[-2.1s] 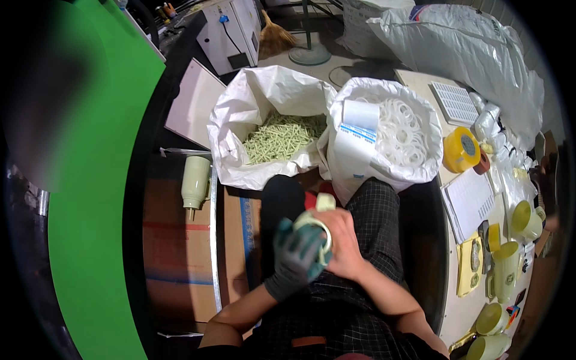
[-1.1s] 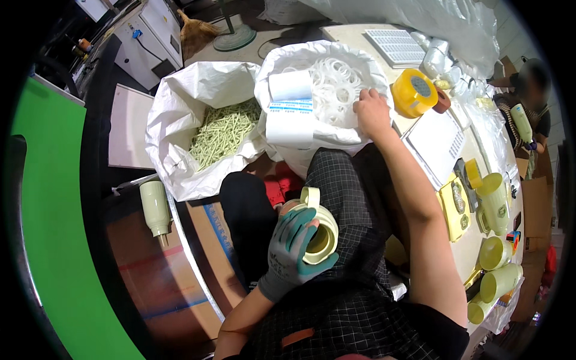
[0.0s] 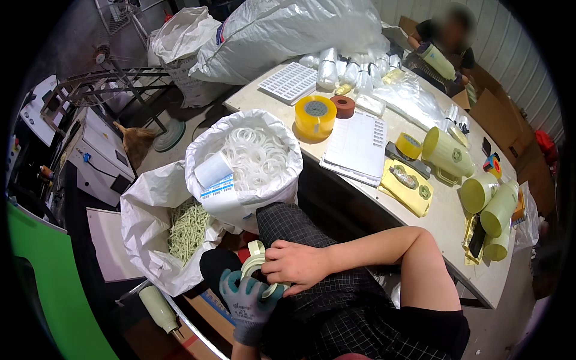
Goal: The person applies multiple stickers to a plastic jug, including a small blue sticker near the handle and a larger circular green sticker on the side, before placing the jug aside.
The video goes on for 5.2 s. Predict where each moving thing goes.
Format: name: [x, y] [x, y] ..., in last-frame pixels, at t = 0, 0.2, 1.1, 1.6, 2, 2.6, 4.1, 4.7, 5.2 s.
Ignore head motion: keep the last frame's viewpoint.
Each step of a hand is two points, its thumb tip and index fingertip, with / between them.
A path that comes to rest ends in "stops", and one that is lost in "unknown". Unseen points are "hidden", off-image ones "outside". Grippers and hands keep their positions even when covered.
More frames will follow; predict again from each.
pale green plastic jug: [262, 270] [257, 268] [262, 275] [268, 277] [268, 277] [286, 282] [286, 274] [275, 282] [258, 268]
small blade with wrapped handle: [404, 176] [404, 176] [404, 176] [404, 176] [404, 176] [404, 176] [404, 176] [398, 175] [385, 156]
small blue barcode sticker: hidden hidden hidden [247, 236] [237, 237] [253, 267] hidden hidden hidden
left hand: [278, 289]/[263, 285] [271, 285]/[250, 272] [246, 268]/[232, 258] [229, 239]/[230, 230] [232, 240]/[220, 227] [257, 275]/[253, 273] [261, 304]/[258, 294] [287, 278]/[276, 260] [372, 201]/[368, 172]
right hand: [286, 295]/[277, 280] [279, 291]/[268, 279] [282, 294]/[273, 279] [259, 232]/[258, 218] [244, 232]/[245, 230] [315, 262]/[308, 270] [291, 263]/[278, 223] [391, 178]/[394, 169] [385, 160]/[385, 156]

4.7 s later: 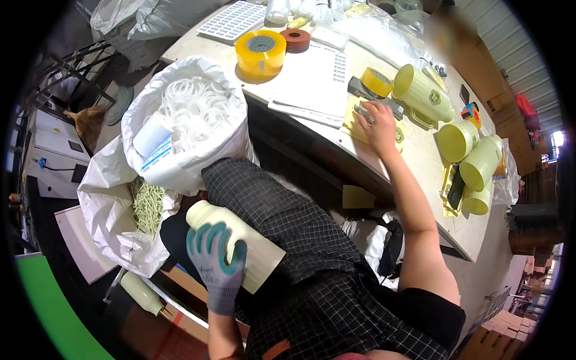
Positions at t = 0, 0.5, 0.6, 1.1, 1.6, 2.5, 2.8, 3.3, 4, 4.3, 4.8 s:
pale green plastic jug: [239, 246] [218, 232] [218, 232] [218, 232] [239, 238] [247, 235] [247, 236] [243, 236] [231, 252] [226, 237] [226, 237]
small blade with wrapped handle: [364, 113] [348, 90] [348, 88] [343, 79] [246, 212] [225, 241] [226, 241] [210, 259] [291, 206] [397, 144] [393, 135]
clear brand logo sticker: hidden hidden hidden hidden [234, 217] [228, 237] [229, 237] [223, 241] hidden hidden hidden
left hand: [246, 243]/[231, 226] [335, 143]/[328, 111] [336, 143]/[328, 113] [334, 143]/[324, 111] [249, 258]/[231, 249] [270, 261]/[255, 257] [270, 260]/[248, 253] [268, 261]/[244, 251] [179, 221]/[180, 213] [255, 183]/[244, 155] [373, 173]/[375, 143]
right hand: [356, 117]/[359, 106] [348, 96]/[348, 92] [348, 95]/[348, 91] [343, 81]/[337, 72] [261, 220]/[237, 215] [249, 249]/[228, 235] [252, 240]/[227, 236] [247, 242]/[223, 237] [291, 209]/[282, 198] [390, 145]/[390, 138] [385, 143]/[384, 135]

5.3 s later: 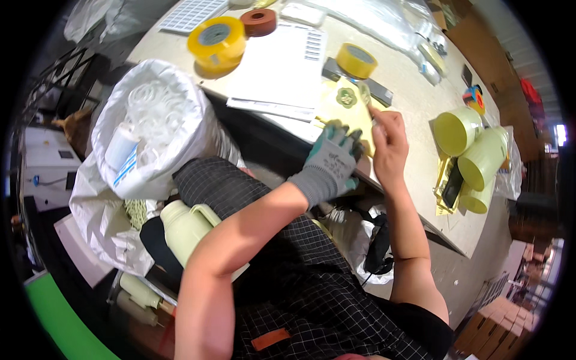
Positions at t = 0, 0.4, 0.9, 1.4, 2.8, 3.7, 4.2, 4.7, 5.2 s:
pale green plastic jug: [140, 291] [140, 291] [140, 291] [140, 291] hidden [144, 290] [133, 288] [186, 275] [176, 280]
small blade with wrapped handle: [375, 124] [261, 208] [234, 238] [228, 261] hidden hidden [345, 126] stops
green flower-shaped sticker: [364, 94] [213, 214] [189, 266] [190, 265] hidden hidden hidden hidden hidden
left hand: [351, 180]/[351, 147] [208, 221]/[209, 203] [186, 265]/[189, 265] [196, 257]/[196, 263] [196, 272]/[194, 272] [161, 288]/[155, 309] [153, 305]/[153, 296] [212, 294]/[206, 275] [203, 282]/[168, 277]
right hand: [372, 128]/[368, 107] [258, 217]/[226, 219] [223, 252]/[204, 242] [223, 273]/[197, 265] [363, 94]/[374, 83] [236, 217]/[227, 201] [227, 223]/[208, 209] [230, 306]/[195, 299] [204, 287]/[163, 265]

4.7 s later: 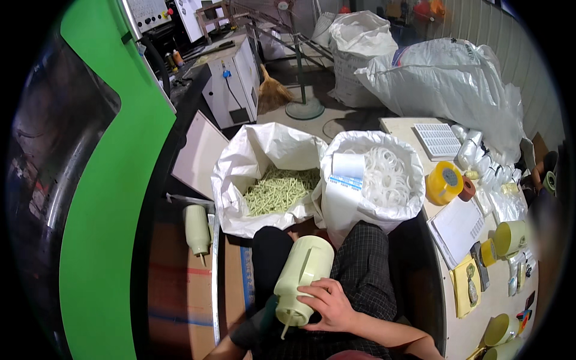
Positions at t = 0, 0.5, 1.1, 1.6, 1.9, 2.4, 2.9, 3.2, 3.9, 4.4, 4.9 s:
pale green plastic jug: [304, 277] [306, 272] [302, 268] [278, 206] [325, 273] [335, 273] [326, 263] [325, 264] [324, 267] [326, 267] [322, 273]
translucent white gasket ring: hidden hidden hidden hidden hidden [397, 198] [323, 270] [322, 271] [321, 272] [321, 273] [317, 275]
left hand: [289, 305]/[294, 291] [322, 294]/[308, 265] [323, 285]/[312, 272] [297, 234]/[252, 209] [337, 296]/[318, 258] [345, 299]/[331, 259] [329, 288]/[321, 272] [328, 282]/[319, 265] [317, 276]/[315, 262] [310, 270]/[313, 262] [318, 203]/[307, 191]
right hand: [302, 325]/[297, 296] [307, 296]/[310, 255] [306, 283]/[309, 251] [288, 235]/[280, 204] [367, 249]/[364, 233] [392, 204]/[395, 205] [332, 292]/[335, 274] [328, 297]/[331, 280] [326, 295]/[330, 279] [320, 295]/[328, 281] [363, 235]/[369, 224]

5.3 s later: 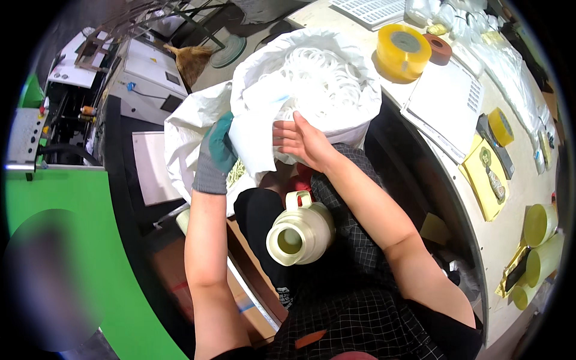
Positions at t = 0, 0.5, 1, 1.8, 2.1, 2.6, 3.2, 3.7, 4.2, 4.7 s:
pale green plastic jug: [301, 232] [301, 232] [301, 232] [301, 232] [301, 232] [319, 228] [313, 232] [306, 237] [327, 237] [313, 232]
roll of blue barcode labels: [261, 112] [262, 144] [277, 122] [269, 116] [272, 125] stops
small blue barcode sticker: hidden hidden hidden hidden [260, 190] [303, 236] [273, 232] [273, 230] hidden hidden
left hand: [219, 124]/[233, 119] [240, 241]/[236, 244] [264, 166]/[259, 158] [249, 145]/[244, 140] [254, 197]/[254, 198] [298, 246]/[291, 240] [265, 241]/[262, 234] [265, 241]/[256, 238] [298, 253]/[296, 254] [325, 229]/[320, 208]
right hand: [293, 112]/[270, 126] [273, 138]/[264, 132] [283, 134]/[277, 125] [275, 139]/[269, 134] [303, 167]/[302, 149] [354, 276]/[363, 223] [353, 272]/[356, 231] [349, 273]/[344, 242] [316, 214]/[320, 192] [483, 175]/[488, 165]

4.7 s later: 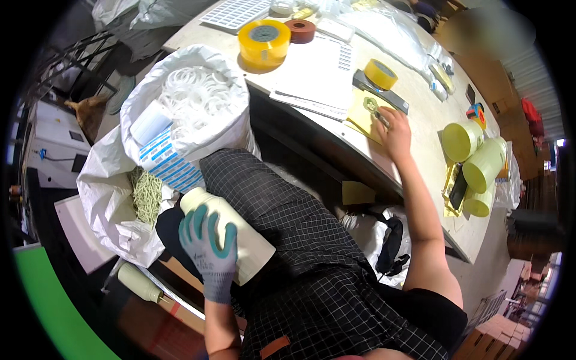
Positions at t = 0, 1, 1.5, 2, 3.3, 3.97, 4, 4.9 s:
pale green plastic jug: [230, 236] [212, 223] [212, 223] [212, 223] [230, 228] [225, 230] [222, 229] [233, 221]
small blade with wrapped handle: [382, 118] [350, 77] [350, 78] [359, 72] [243, 222] hidden hidden [401, 157]
left hand: [236, 227]/[222, 209] [348, 133]/[341, 103] [350, 132]/[341, 102] [351, 132]/[342, 102] [263, 253]/[244, 245] [262, 249]/[238, 237] [260, 250]/[236, 238] [189, 186]/[171, 170]
right hand: [375, 122]/[377, 111] [350, 80]/[350, 76] [350, 80]/[351, 76] [358, 65]/[354, 59] [245, 231]/[222, 225] [241, 226]/[219, 223] [240, 228]/[219, 224] [389, 155]/[391, 146]

